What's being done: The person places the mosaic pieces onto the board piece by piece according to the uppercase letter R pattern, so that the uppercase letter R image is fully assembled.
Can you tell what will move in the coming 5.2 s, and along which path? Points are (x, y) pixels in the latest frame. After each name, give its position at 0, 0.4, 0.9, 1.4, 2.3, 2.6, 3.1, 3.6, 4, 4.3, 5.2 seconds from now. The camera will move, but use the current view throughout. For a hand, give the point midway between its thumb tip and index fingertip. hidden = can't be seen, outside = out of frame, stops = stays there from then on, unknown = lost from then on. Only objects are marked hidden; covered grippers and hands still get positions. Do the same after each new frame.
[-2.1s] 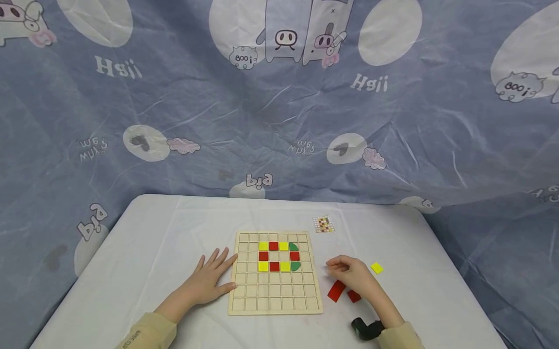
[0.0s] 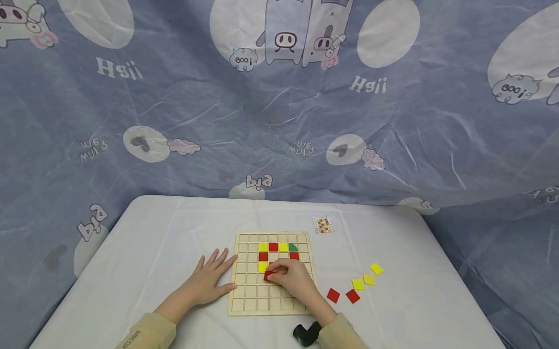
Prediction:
yellow square tile: (358, 284) (358, 284) (358, 284) (358, 284) (357, 283) (359, 283) (320, 277) (273, 287) (264, 289) stops
right hand: (273, 276) (269, 278) (272, 278) (325, 270) (362, 286) (362, 285) (324, 278) (278, 286) (270, 288) (268, 289) (320, 278)

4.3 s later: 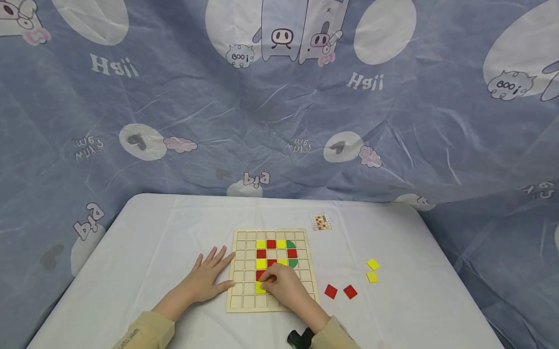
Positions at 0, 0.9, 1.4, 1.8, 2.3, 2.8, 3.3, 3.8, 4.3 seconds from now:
red square tile: (331, 291) (331, 291) (330, 289) (331, 289) (322, 283) (282, 288) (262, 298) stops
right hand: (266, 286) (318, 275) (336, 291) (336, 292) (326, 287) (286, 290) (266, 298) (266, 300) (270, 295)

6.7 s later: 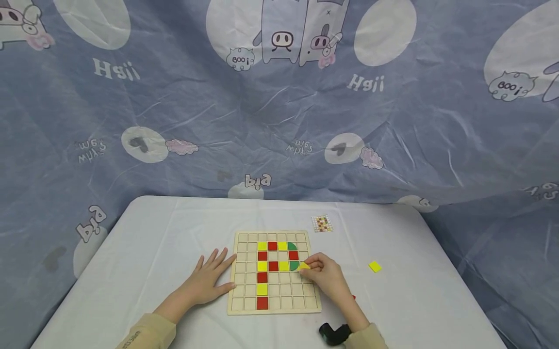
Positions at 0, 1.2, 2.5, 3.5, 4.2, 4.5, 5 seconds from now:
red square tile: (353, 298) (353, 298) (349, 296) (302, 282) (286, 289) stops
yellow square tile: (303, 267) (274, 278) stops
right hand: (309, 269) (283, 275) (355, 300) (308, 283) (290, 289) (291, 287) (337, 264)

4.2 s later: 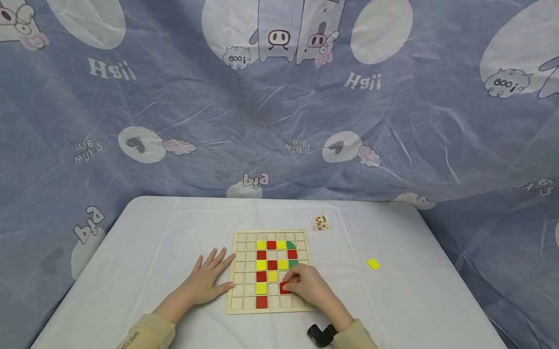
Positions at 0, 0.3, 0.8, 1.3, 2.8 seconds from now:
yellow square tile: (374, 264) (374, 264) (374, 264) (373, 261) (303, 290)
right hand: (289, 287) (290, 286) (336, 263) (379, 260) (309, 290)

